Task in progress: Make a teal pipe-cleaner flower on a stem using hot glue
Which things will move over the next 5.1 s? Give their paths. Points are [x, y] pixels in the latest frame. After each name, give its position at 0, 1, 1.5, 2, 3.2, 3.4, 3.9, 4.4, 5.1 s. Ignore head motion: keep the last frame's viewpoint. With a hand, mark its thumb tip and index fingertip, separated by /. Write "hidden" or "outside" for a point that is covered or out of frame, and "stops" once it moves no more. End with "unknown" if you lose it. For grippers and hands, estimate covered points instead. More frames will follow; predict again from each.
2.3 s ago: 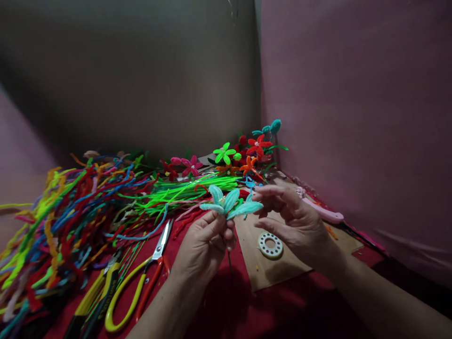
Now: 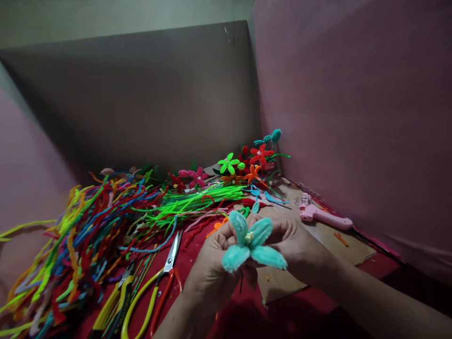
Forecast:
teal pipe-cleaner flower on a stem: [249, 245] [250, 220] [245, 213] [241, 213] [244, 217] [243, 217] [216, 204] stops
teal pipe-cleaner petal: [256, 205] [256, 205] [256, 205] hidden hidden hidden [255, 213] [254, 216] [253, 211]
left hand: [255, 256]/[248, 243] [249, 246]/[250, 231] [248, 235]/[252, 247] [245, 233]/[250, 246] [248, 236]/[253, 245] [251, 236]/[256, 244] [226, 219]/[227, 226] [227, 221]/[225, 220] [227, 221]/[226, 218]
right hand: [253, 258]/[249, 256] [248, 236]/[244, 230] [241, 229]/[237, 237] [254, 221]/[255, 197] [253, 217]/[256, 199] [249, 216]/[254, 205] [265, 205]/[259, 209] [261, 204]/[257, 206] [259, 207]/[253, 208]

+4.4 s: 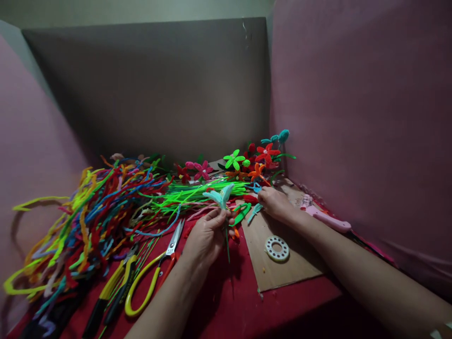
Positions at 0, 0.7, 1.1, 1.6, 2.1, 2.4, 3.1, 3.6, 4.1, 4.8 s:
teal pipe-cleaner flower on a stem: [222, 198] [223, 199] [237, 207] [242, 209] [238, 206] [238, 207] [237, 206] [239, 207] [239, 207] [230, 202]
teal pipe-cleaner petal: [254, 213] [254, 207] [256, 214] [261, 213] [257, 209] [256, 209] [254, 207] [255, 209] [254, 209] [248, 203]
pink hot glue gun: [326, 218] [326, 218] [326, 218] [318, 213] [312, 209] [328, 207] [297, 226] [301, 226] [303, 227] [331, 220]
left hand: [231, 212]/[229, 211] [231, 213]/[230, 210] [245, 225]/[246, 223] [250, 226]/[250, 232] [243, 223]/[244, 225] [244, 221]/[246, 226] [243, 219]/[248, 228] [245, 220]/[249, 229] [244, 221]/[248, 230] [237, 216]/[240, 221]
right hand: [263, 201]/[259, 203] [260, 204]/[254, 204] [261, 210]/[256, 214] [297, 207]/[289, 202] [321, 215]/[318, 203] [336, 221]/[321, 215] [312, 240]/[295, 236] [316, 241]/[299, 239] [316, 243]/[302, 242] [336, 232]/[322, 225]

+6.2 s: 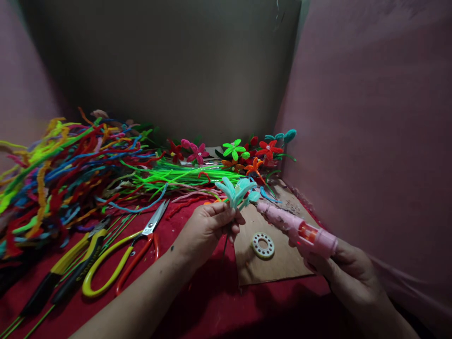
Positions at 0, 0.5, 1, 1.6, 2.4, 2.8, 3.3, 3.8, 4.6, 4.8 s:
teal pipe-cleaner flower on a stem: [234, 193] [225, 187] [229, 190] [236, 195] [241, 194] [245, 197] [246, 200] [246, 214] [243, 183] [240, 185]
teal pipe-cleaner petal: [253, 197] [248, 190] [253, 193] [266, 201] [256, 201] [257, 202] [258, 206] hidden hidden hidden
pink hot glue gun: [300, 232] [304, 219] [304, 220] [314, 225] stops
left hand: [238, 210]/[243, 220] [233, 204]/[234, 207] [236, 208]/[236, 212] [243, 214]/[248, 221] [241, 213]/[243, 218] [241, 216]/[241, 220] [242, 226]/[246, 224] [247, 237]/[253, 224] [220, 198]/[211, 173] [227, 203]/[238, 194]
right hand: [307, 258]/[295, 240] [313, 233]/[305, 217] [304, 223]/[297, 218] [249, 212]/[250, 216] [241, 212]/[241, 216] [242, 212]/[240, 210] [241, 217]/[246, 214] [247, 232]/[245, 236] [234, 199]/[238, 205] [234, 202]/[235, 208]

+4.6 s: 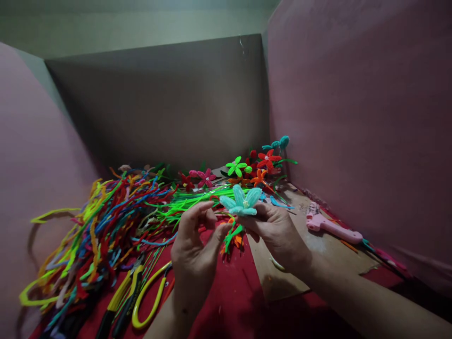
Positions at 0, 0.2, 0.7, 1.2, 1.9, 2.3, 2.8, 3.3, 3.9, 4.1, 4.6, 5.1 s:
teal pipe-cleaner flower on a stem: [242, 203] [239, 206] [235, 201] [241, 202] [241, 229] [250, 214] [252, 218] [244, 210] [245, 204] [247, 205] [246, 204] [246, 211]
left hand: [225, 222]/[212, 202] [232, 224]/[238, 216] [234, 221]/[236, 210] [231, 223]/[242, 209] [246, 194]/[243, 199] [235, 213]/[231, 227] [236, 213]/[235, 223] unknown
right hand: [237, 220]/[242, 224] [237, 222]/[241, 227] [234, 217]/[238, 226] [237, 217]/[237, 224] [243, 237]/[234, 234] [249, 223]/[244, 222] [247, 225]/[242, 219] [248, 218]/[248, 222] [247, 220]/[249, 223] [247, 219]/[250, 222] [246, 218]/[246, 220] [245, 228]/[246, 229]

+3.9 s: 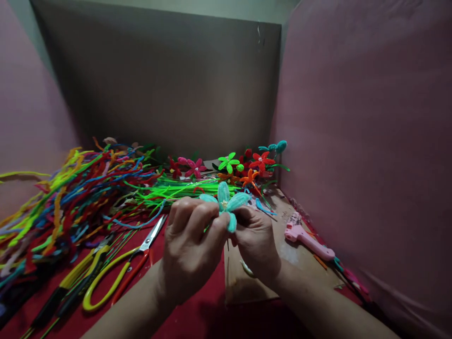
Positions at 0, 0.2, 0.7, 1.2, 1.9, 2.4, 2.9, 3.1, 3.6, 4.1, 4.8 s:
teal pipe-cleaner flower on a stem: [225, 204] [226, 206] [225, 204] [224, 212] [223, 210] [224, 212] [226, 209] [225, 216] [225, 219] [219, 247] [215, 270]
left hand: [223, 223]/[233, 222] [219, 227]/[234, 220] [211, 213]/[211, 190] [216, 218]/[221, 216] [217, 218]/[219, 210] [216, 215]/[218, 220] [201, 221]/[196, 206] [213, 229]/[214, 226] [210, 225]/[209, 214] [219, 222]/[219, 229] [233, 242]/[230, 251]
right hand: [223, 221]/[225, 225] [223, 221]/[226, 224] [222, 220]/[222, 222] [220, 229]/[221, 231] [218, 226]/[219, 229] [218, 228]/[221, 235] [223, 220]/[227, 233] [220, 227]/[229, 243] [223, 232]/[230, 248] [222, 254]/[212, 261] [217, 269]/[210, 272]

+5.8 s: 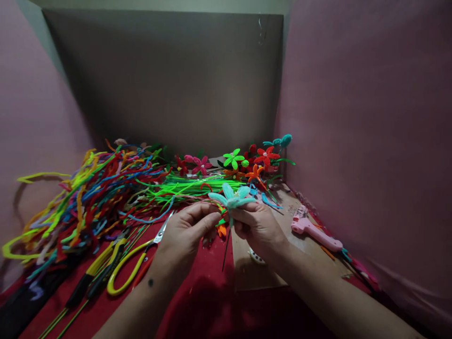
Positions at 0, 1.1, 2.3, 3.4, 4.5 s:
teal pipe-cleaner flower on a stem: [232, 200] [230, 212] [234, 211] [207, 197] [194, 190]
white tape roll with holed core: [256, 256] [256, 256] [256, 256] [256, 256] [222, 214]
left hand: [220, 213]/[222, 215] [225, 224]/[226, 231] [232, 222]/[222, 218] [216, 215]/[212, 224] [202, 201]/[205, 201]
right hand: [230, 211]/[235, 220] [229, 221]/[229, 238] [231, 226]/[236, 231] [251, 221]/[244, 203] [229, 215]/[224, 201]

